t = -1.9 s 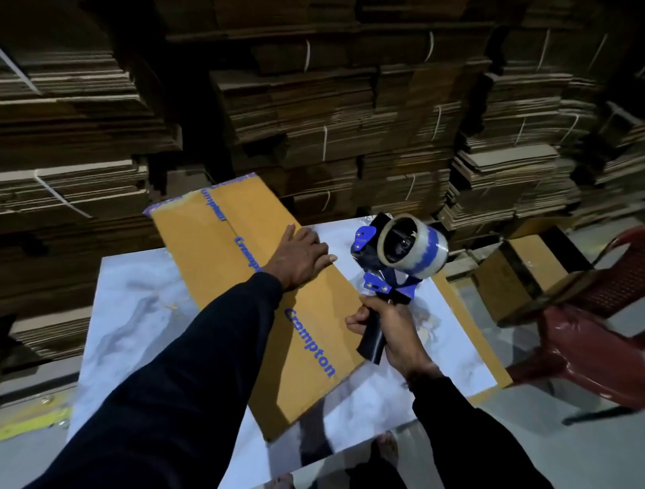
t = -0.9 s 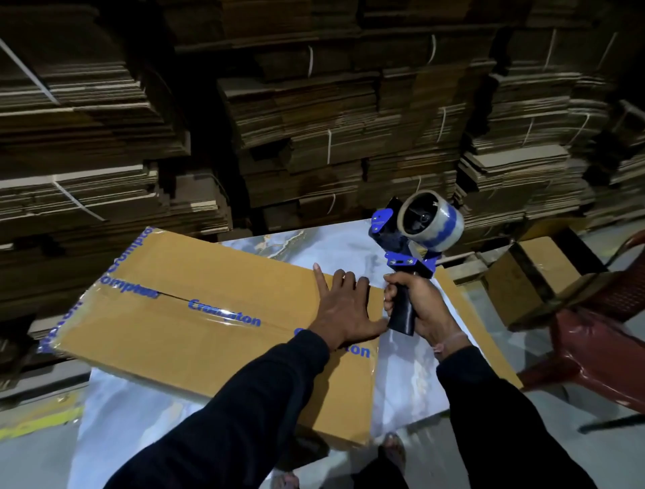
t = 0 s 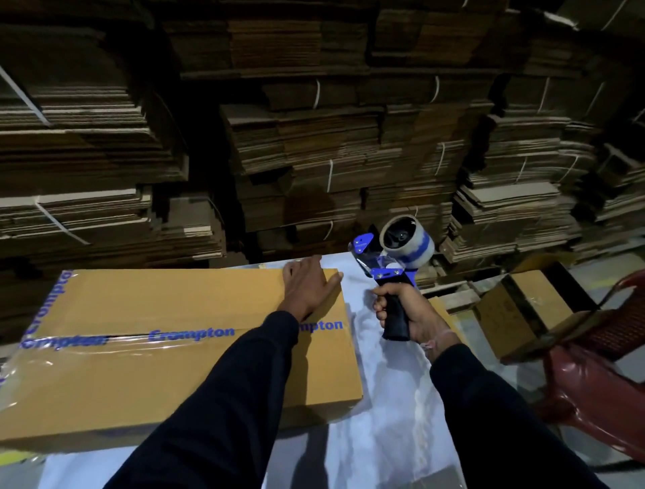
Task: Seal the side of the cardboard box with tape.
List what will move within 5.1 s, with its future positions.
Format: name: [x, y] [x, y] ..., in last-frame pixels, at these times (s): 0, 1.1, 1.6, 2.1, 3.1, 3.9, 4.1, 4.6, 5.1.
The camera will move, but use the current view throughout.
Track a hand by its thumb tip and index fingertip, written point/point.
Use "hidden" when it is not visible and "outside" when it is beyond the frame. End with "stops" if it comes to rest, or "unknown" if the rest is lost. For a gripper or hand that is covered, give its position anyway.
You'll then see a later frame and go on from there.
long cardboard box with blue Crompton tape: [192, 338] [189, 336] [189, 336] [189, 336] [189, 336] [191, 346] [192, 345] [193, 343] [167, 341]
blue and black tape dispenser: [393, 262] [384, 250] [384, 241] [379, 238] [376, 264] [381, 279] [386, 284] [382, 290] [360, 290]
left hand: [339, 273]/[319, 256] [342, 256]/[343, 251] [342, 253]/[339, 247] [336, 248]/[337, 244] [330, 268]/[331, 266] [331, 279]/[339, 282] [340, 281]/[340, 281] [338, 286]/[338, 285] [330, 291]/[310, 292]
right hand: [373, 295]/[383, 302] [366, 278]/[369, 278] [366, 265]/[373, 266] [364, 253]/[371, 255] [358, 287]/[367, 293] [361, 299]/[368, 308] [364, 304]/[372, 313] [358, 313]/[366, 320] [335, 311]/[342, 320]

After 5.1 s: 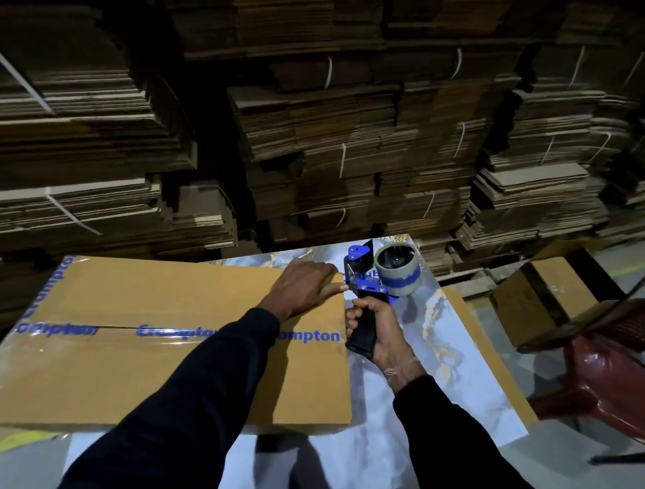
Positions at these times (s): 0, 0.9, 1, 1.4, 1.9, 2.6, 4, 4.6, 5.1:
long cardboard box with blue Crompton tape: [181, 335] [181, 338] [182, 339] [182, 338] [184, 337] [183, 340] [182, 317] [185, 316] [184, 311]
blue and black tape dispenser: [378, 282] [380, 296] [380, 296] [384, 292] [390, 303] [402, 343] [398, 343] [392, 338] [387, 334]
left hand: [347, 283]/[325, 283] [336, 270]/[326, 284] [336, 270]/[326, 284] [336, 269]/[324, 283] [337, 269]/[323, 284] [337, 271]/[325, 285] [325, 251]/[323, 255] [326, 249]/[323, 254] [327, 249]/[325, 248]
right hand: [351, 304]/[359, 313] [354, 318]/[362, 327] [354, 318]/[361, 327] [357, 309]/[361, 317] [360, 323]/[367, 333] [364, 369]/[371, 383] [355, 369]/[362, 384] [350, 369]/[360, 383] [341, 353]/[339, 373]

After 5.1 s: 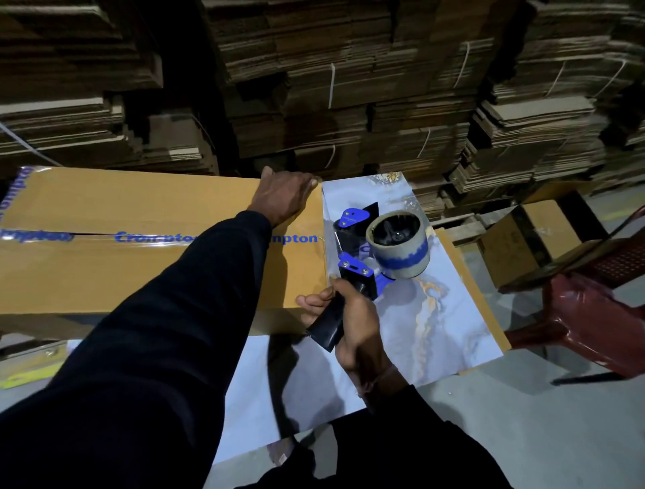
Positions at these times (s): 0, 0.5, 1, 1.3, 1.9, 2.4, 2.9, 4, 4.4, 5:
long cardboard box with blue Crompton tape: [159, 242] [162, 239] [163, 239] [161, 238] [159, 237] [156, 233] stops
blue and black tape dispenser: [373, 260] [374, 237] [364, 234] [364, 233] [363, 234] [357, 222] [350, 209] [359, 242] [363, 271] [356, 310]
left hand: [312, 179]/[311, 180] [311, 168]/[303, 177] [312, 170]/[305, 174] [305, 176]/[304, 157] [308, 226]/[324, 191] [291, 248]/[318, 180] [294, 182]/[314, 176] [296, 196]/[311, 175] [294, 192]/[311, 175] [309, 191]/[313, 178]
right hand: [326, 280]/[323, 298] [336, 266]/[336, 278] [331, 275]/[335, 284] [333, 275]/[334, 279] [332, 271]/[334, 274] [327, 260]/[327, 261] [323, 247]/[324, 252] [331, 288]/[333, 298] [331, 316]/[337, 332] [329, 352]/[331, 377]

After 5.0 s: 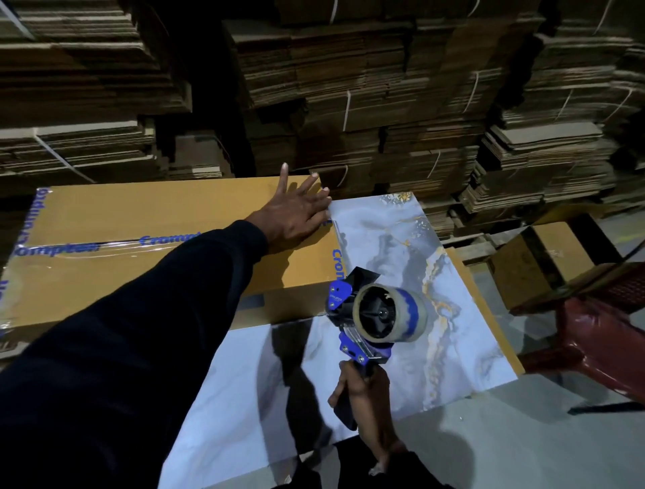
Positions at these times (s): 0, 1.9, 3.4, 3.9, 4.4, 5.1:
blue and black tape dispenser: [371, 327] [365, 302] hidden [408, 297] [399, 233] [383, 193]
left hand: [327, 210]/[330, 197] [349, 242]/[336, 249] [344, 263]/[339, 265] [357, 257]/[357, 249] [343, 225]/[347, 206] [332, 205]/[332, 199]
right hand: [343, 368]/[346, 393] [348, 333]/[350, 330] unknown

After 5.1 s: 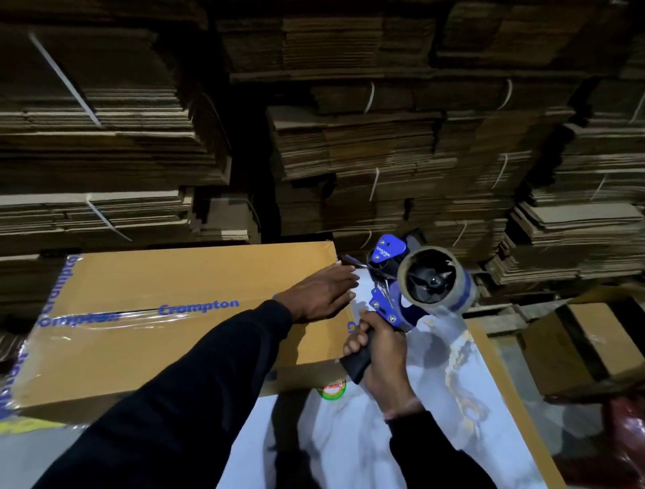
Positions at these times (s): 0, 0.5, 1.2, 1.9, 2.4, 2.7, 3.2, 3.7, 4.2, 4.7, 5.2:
long cardboard box with blue Crompton tape: [195, 312] [195, 320] [191, 332] [250, 341] [262, 330] [263, 328] [241, 346] [222, 355] [200, 362] [198, 360] [233, 346]
blue and black tape dispenser: [407, 292] [397, 292] [398, 297] [463, 338] [430, 327] [427, 348] [399, 309] [441, 317] [433, 348] stops
left hand: [353, 291]/[354, 280] [346, 262]/[338, 244] [326, 248]/[312, 252] [356, 282]/[344, 261] [261, 283]/[251, 266] [256, 285]/[243, 278] [265, 297]/[242, 283] [278, 312]/[253, 287] [324, 346]/[301, 309] [324, 344]/[298, 308] [297, 324]/[284, 290]
right hand: [358, 318]/[367, 333] [349, 317]/[357, 331] [352, 321]/[354, 341] [415, 368]/[421, 385] [386, 362]/[392, 382] [373, 381]/[380, 404] [360, 348]/[369, 367] [413, 346]/[427, 362] [411, 369]/[426, 379] [414, 382]/[420, 390] [307, 391]/[356, 373]

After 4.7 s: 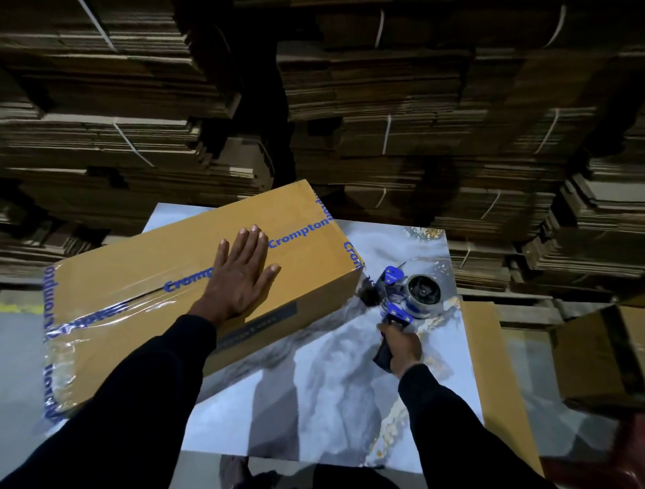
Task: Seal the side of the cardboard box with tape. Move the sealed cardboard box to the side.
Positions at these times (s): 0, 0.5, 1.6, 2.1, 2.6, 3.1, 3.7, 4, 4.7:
long cardboard box with blue Crompton tape: [205, 281] [236, 277] [200, 262] [204, 270] [185, 267] [156, 267] [156, 267] hidden hidden
left hand: [273, 264]/[261, 232] [255, 244]/[254, 216] [67, 244]/[29, 232] [72, 250]/[39, 234] [99, 247]/[75, 229] [327, 364]/[313, 326] [431, 415]/[439, 378] [491, 391]/[494, 354] [582, 382]/[557, 347]
right hand: [375, 328]/[382, 338] [247, 299]/[303, 298] [166, 223]/[193, 210] [132, 249]/[156, 226] [149, 268]/[174, 238] [355, 359]/[376, 338] [473, 409]/[492, 393] [529, 388]/[551, 379] [595, 354]/[600, 333]

